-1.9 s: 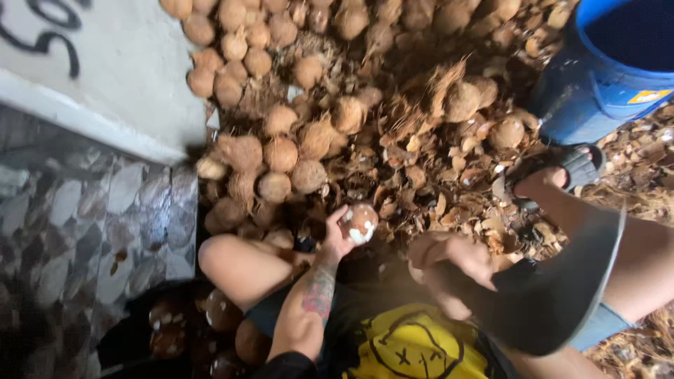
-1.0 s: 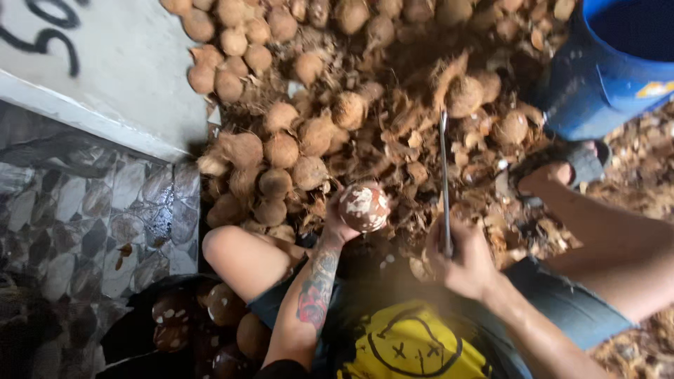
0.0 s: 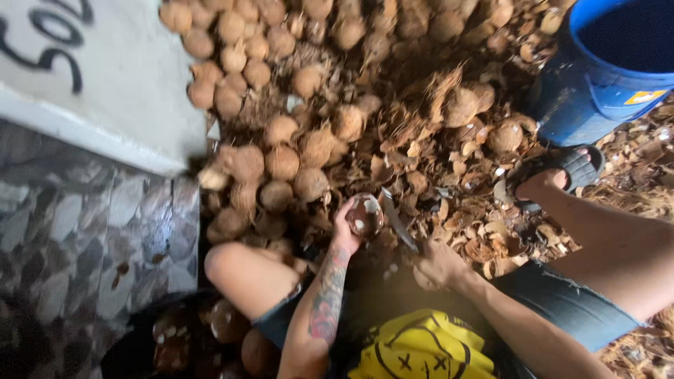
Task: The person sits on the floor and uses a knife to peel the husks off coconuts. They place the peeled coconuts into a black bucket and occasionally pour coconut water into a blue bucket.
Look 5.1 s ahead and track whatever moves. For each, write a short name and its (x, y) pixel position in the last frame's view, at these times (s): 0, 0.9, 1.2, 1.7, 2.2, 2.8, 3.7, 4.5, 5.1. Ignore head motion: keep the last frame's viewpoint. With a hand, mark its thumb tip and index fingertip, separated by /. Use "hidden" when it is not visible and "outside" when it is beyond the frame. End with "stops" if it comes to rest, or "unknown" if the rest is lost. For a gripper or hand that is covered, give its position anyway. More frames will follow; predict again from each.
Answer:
shelled coconut with white patches: (364, 216) (362, 200) (365, 208) (362, 206) (360, 198) (360, 201) (371, 213) (353, 198) (365, 214)
curved knife: (398, 223) (416, 221) (407, 208) (391, 233) (422, 188) (407, 229) (403, 205) (411, 215) (392, 220)
left hand: (356, 194)/(363, 197) (343, 188)/(362, 188) (350, 193)/(364, 194) (346, 189)/(364, 192) (334, 185)/(354, 185) (339, 188)/(354, 190) (358, 196)/(367, 199) (326, 192)/(348, 188) (349, 191)/(364, 200)
right hand: (405, 275)/(406, 262) (411, 257)/(413, 246) (407, 267)/(409, 241) (408, 271)/(402, 244) (416, 246)/(416, 239) (392, 267)/(397, 241) (404, 261)/(407, 229) (409, 258)/(400, 248) (392, 269)/(402, 265)

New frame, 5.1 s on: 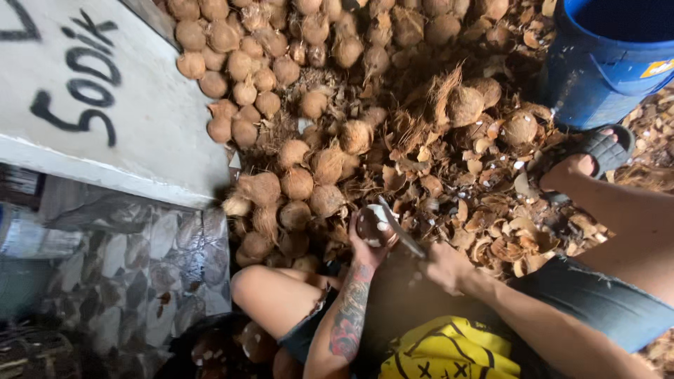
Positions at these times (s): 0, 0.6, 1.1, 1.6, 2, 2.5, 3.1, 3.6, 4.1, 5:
shelled coconut with white patches: (375, 225) (365, 217) (369, 214) (362, 212) (371, 216) (373, 219) (370, 221) (362, 216) (360, 220) (149, 330)
curved knife: (400, 230) (393, 250) (385, 243) (401, 222) (391, 248) (385, 255) (419, 213) (418, 212) (431, 205) (425, 220)
left hand: (355, 205)/(373, 212) (346, 207)/(365, 208) (346, 205)/(365, 205) (333, 209)/(360, 209) (352, 202)/(368, 201) (351, 200)/(365, 209) (352, 206)/(366, 212) (339, 205)/(358, 210) (338, 210)/(360, 212) (134, 328)/(156, 312)
right hand: (404, 279)/(416, 273) (414, 279)/(410, 266) (410, 274)/(402, 254) (416, 266)/(423, 268) (415, 275)/(406, 243) (418, 276)/(412, 258) (429, 254)/(441, 254) (428, 252)/(438, 243) (433, 238)/(443, 228) (198, 317)/(197, 298)

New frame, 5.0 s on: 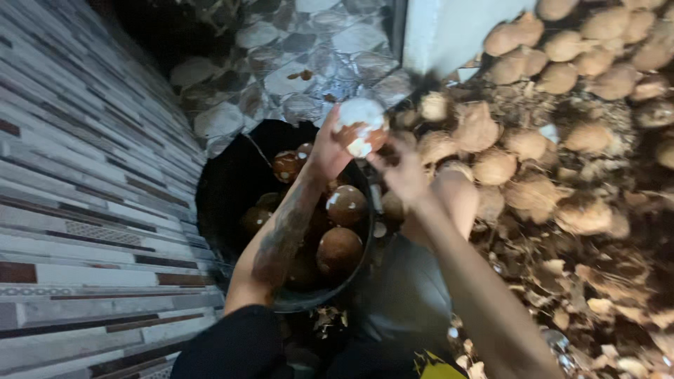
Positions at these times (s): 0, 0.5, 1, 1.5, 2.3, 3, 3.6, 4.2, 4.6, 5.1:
shelled coconut with white patches: (360, 127) (329, 165) (329, 170) (329, 168) stops
brown hairy coconut: (476, 128) (476, 128) (476, 128) (476, 128) (468, 131) (510, 154) (505, 321) (515, 319) (526, 330) (517, 314)
tuft of husk fibers: hidden hidden hidden hidden hidden hidden hidden hidden (619, 338) outside
left hand: (342, 105)/(360, 116) (314, 153)/(325, 164) (308, 145)/(304, 160) (444, 93)/(433, 90) (482, 131)/(447, 122) (523, 155)/(512, 150) (546, 322)/(543, 326) (560, 311)/(553, 315) (547, 302)/(556, 316) (521, 306)/(530, 306)
right hand: (368, 157)/(379, 145) (346, 185)/(351, 177) (349, 182)/(350, 169) (561, 183)/(579, 159) outside outside/(635, 370) (611, 337)/(592, 345) (619, 328)/(576, 343) (672, 339)/(628, 357) outside

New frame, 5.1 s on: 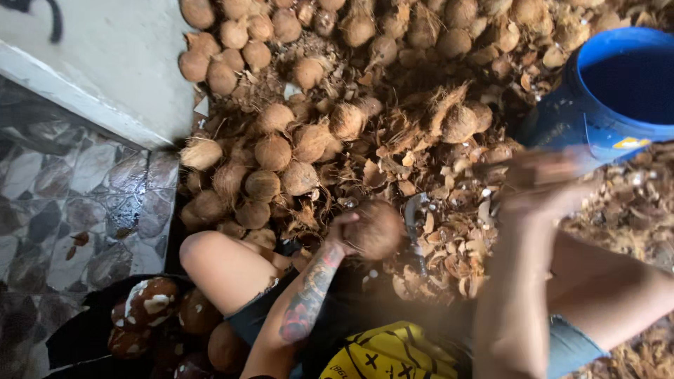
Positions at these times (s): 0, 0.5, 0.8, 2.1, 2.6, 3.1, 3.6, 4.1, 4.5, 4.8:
curved knife: (411, 223) (411, 223) (411, 223) (407, 212) (377, 241) (390, 238) (412, 234) (390, 234) (398, 229) (404, 226)
brown hairy coconut: (374, 230) (366, 222) (361, 238) (346, 204) (346, 212) (344, 213) (353, 210) (353, 216) (348, 219) (348, 210)
tuft of husk fibers: (497, 173) (460, 201) (436, 161) hidden hidden hidden hidden hidden hidden hidden
left hand: (362, 229)/(367, 221) (352, 210)/(366, 211) (353, 218)/(363, 227) (325, 191)/(344, 190) (326, 202)/(350, 198) (327, 202)/(345, 197) (337, 202)/(350, 196) (336, 201)/(345, 200) (340, 215)/(341, 204) (328, 206)/(351, 196)
right hand: (593, 162)/(559, 166) (473, 191)/(480, 191) (442, 147)/(454, 156) (400, 267)/(405, 259) (399, 285)/(391, 282) (401, 285)/(397, 292) (398, 322)/(418, 309) (400, 288)/(406, 299) (438, 305)/(431, 287) (401, 292)/(400, 290)

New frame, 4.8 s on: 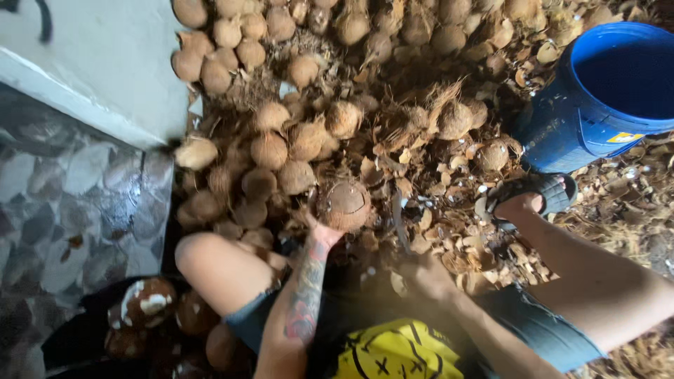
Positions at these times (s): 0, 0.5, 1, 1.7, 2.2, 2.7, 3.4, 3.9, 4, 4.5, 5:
curved knife: (399, 219) (399, 231) (398, 245) (396, 236) (390, 230) (401, 255) (394, 251) (390, 248) (383, 233) (393, 247) (410, 244)
brown hairy coconut: (343, 204) (343, 204) (348, 210) (345, 203) (351, 210) (347, 206) (346, 212) (349, 214) (350, 214) (360, 209) (349, 207)
left hand: (323, 200)/(346, 190) (321, 191)/(340, 191) (334, 201)/(346, 199) (330, 196)/(343, 190) (336, 198)/(347, 197) (324, 196)/(340, 199) (327, 199)/(343, 198) (333, 201)/(345, 204) (334, 200)/(350, 203) (349, 215)/(361, 190) (332, 196)/(344, 200)
right hand: (397, 285)/(396, 283) (394, 282)/(393, 272) (396, 287)/(398, 285) (388, 312)/(391, 262) (398, 285)/(395, 287) (401, 280)/(406, 291) (403, 280)/(410, 286) (404, 288)/(404, 296) (403, 288)/(404, 290) (394, 304)/(398, 319) (435, 345)/(441, 332)

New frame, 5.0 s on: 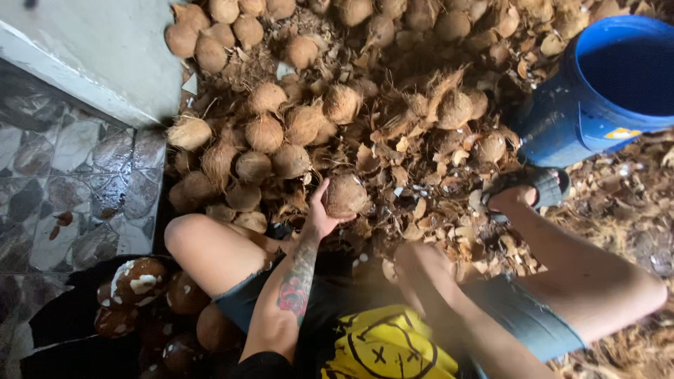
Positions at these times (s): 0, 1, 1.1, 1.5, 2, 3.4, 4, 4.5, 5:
curved knife: (404, 235) (441, 231) (517, 320) (399, 212) (385, 205) (668, 91) outside (651, 82) (645, 81)
brown hairy coconut: (344, 196) (344, 199) (343, 201) (342, 194) (340, 191) (589, 12) outside outside outside
left hand: (327, 185)/(340, 189) (329, 183)/(344, 185) (328, 186)/(343, 193) (318, 173)/(334, 174) (300, 184)/(338, 177) (618, 2)/outside outside outside outside
right hand: (424, 334)/(430, 322) (410, 262)/(416, 281) (405, 271)/(405, 278) (406, 274)/(408, 272) (408, 253)/(400, 251) (583, 156)/(582, 151) (622, 123)/(612, 135) (609, 136)/(604, 140) (614, 141)/(606, 143)

